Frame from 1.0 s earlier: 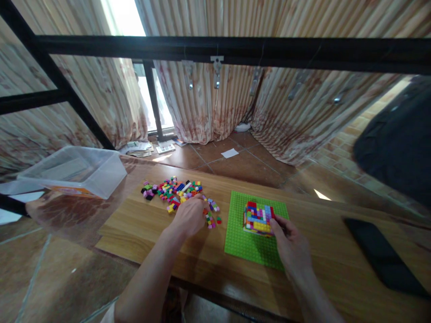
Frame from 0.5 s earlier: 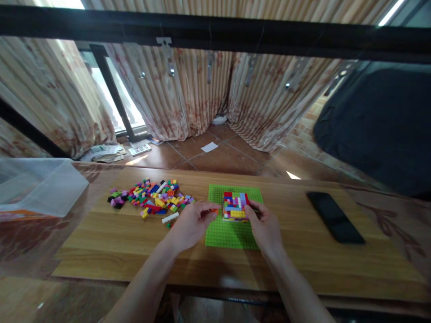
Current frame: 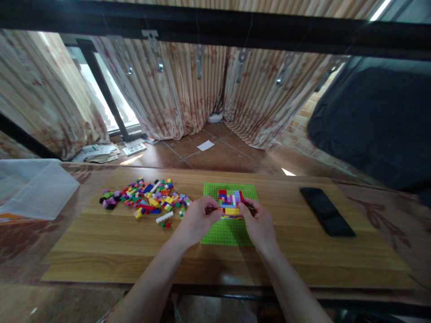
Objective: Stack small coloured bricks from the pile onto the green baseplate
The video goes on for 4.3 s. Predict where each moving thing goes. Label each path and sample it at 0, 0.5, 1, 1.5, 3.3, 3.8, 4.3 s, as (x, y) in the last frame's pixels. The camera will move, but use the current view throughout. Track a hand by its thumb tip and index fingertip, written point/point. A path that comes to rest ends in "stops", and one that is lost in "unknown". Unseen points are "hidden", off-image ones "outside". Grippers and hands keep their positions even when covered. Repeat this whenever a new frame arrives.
left hand: (222, 213)/(220, 213) (224, 208)/(221, 210) (225, 208)/(220, 210) (225, 208)/(220, 210) (233, 218)/(229, 230) (205, 210)/(208, 226) (183, 196)/(192, 211)

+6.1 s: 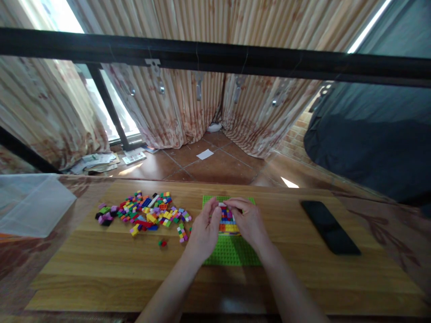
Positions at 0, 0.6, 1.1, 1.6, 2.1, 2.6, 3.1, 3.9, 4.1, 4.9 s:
yellow brick: (152, 218) (152, 218) (152, 218) (152, 218) (152, 218) (152, 218) (152, 218) (151, 220) (161, 219) (215, 216)
left hand: (219, 208)/(218, 199) (218, 203)/(224, 202) (223, 205)/(228, 207) (223, 205)/(227, 208) (223, 206)/(227, 206) (221, 206)/(228, 208) (220, 211)/(225, 211) (152, 224)/(157, 216) (155, 223)/(159, 218) (216, 216)/(217, 219)
right hand: (231, 204)/(221, 205) (229, 205)/(222, 205) (235, 199)/(230, 200) (233, 202)/(229, 207) (233, 204)/(228, 208) (233, 204)/(229, 208) (231, 209)/(229, 210) (242, 206)/(238, 204) (243, 205)/(239, 204) (221, 223)/(217, 218)

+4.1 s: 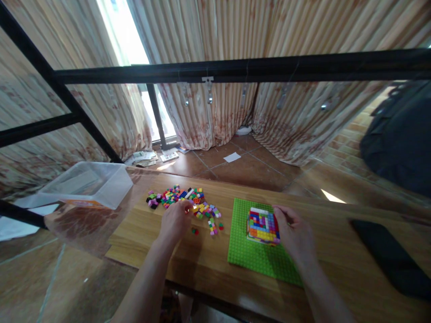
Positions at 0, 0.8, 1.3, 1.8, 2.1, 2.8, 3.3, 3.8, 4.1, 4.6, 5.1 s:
yellow brick: (196, 210) (249, 214) (250, 214) (248, 217) hidden hidden hidden hidden hidden hidden hidden
tiny orange brick: hidden hidden hidden (275, 211) (263, 215) hidden hidden hidden hidden hidden hidden
left hand: (190, 212)/(193, 209) (251, 214)/(250, 218) (261, 218)/(261, 219) (250, 214)/(254, 215) (270, 219)/(270, 224) (258, 210)/(256, 224) (256, 210)/(254, 223) (256, 210)/(255, 224) (258, 213)/(257, 224) (259, 215)/(258, 226) (261, 215)/(259, 226)
right hand: (277, 210)/(271, 208) (254, 222)/(250, 216) (257, 220)/(254, 219) (279, 211)/(276, 211) (267, 217)/(263, 216) (280, 212)/(275, 212) (274, 212)/(266, 210) (272, 211)/(265, 212) (271, 210)/(265, 213) (271, 212)/(264, 213) (272, 216)/(266, 210)

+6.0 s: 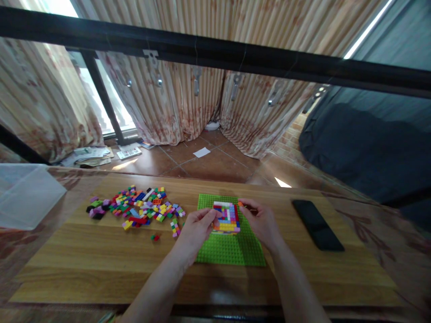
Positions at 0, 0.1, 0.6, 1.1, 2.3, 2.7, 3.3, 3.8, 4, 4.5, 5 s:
yellow brick: hidden hidden hidden hidden (205, 220) (210, 215) (249, 203) (225, 207) (217, 209) stops
left hand: (220, 209)/(224, 217) (221, 209)/(224, 217) (221, 211)/(224, 219) (221, 212)/(223, 220) (206, 199)/(218, 207) (196, 197)/(216, 199) (213, 209)/(210, 206) (213, 215)/(213, 206) (213, 217)/(217, 206) (213, 218)/(218, 207) (215, 219)/(221, 207)
right hand: (240, 207)/(236, 203) (240, 206)/(234, 203) (236, 204)/(231, 204) (236, 205)/(231, 205) (240, 203)/(237, 198) (207, 222)/(207, 212) (251, 206)/(250, 202) (230, 210)/(225, 206) (220, 209)/(215, 207) (228, 207)/(224, 207) (223, 209)/(219, 210)

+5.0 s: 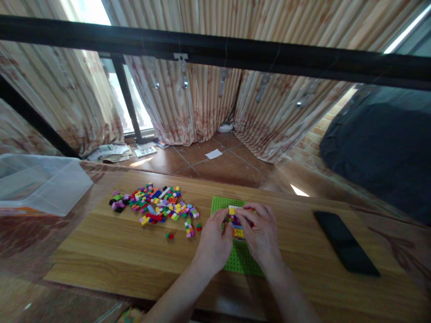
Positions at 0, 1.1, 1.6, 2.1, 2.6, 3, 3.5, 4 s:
small purple brick: hidden hidden hidden hidden (220, 217) (226, 216) (233, 217) (232, 217)
left hand: (231, 224)/(237, 211) (220, 206)/(223, 207) (163, 205)/(165, 197) (172, 199)/(173, 196) (222, 222)/(225, 216) (226, 220)/(232, 218) (231, 220)/(239, 217) (227, 221)/(234, 211)
right hand: (239, 213)/(235, 214) (243, 214)/(238, 211) (249, 213)/(246, 210) (265, 206)/(261, 204) (262, 206)/(258, 205) (258, 207)/(253, 207) (258, 208)/(252, 207) (241, 217)/(236, 216)

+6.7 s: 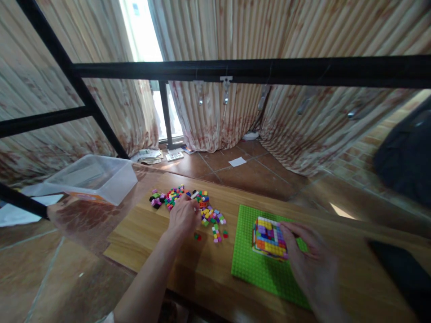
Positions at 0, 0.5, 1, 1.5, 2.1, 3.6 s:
thin white brick: hidden hidden (232, 210) (264, 227) (269, 239) (290, 235)
left hand: (197, 210)/(199, 211) (199, 206)/(197, 209) (235, 214)/(234, 211) (269, 233)/(267, 221) (276, 234)/(274, 231) (201, 199)/(203, 194)
right hand: (286, 230)/(282, 226) (304, 225)/(297, 223) (306, 225)/(298, 221) (293, 227)/(284, 222) (274, 236)/(269, 229) (297, 227)/(297, 227)

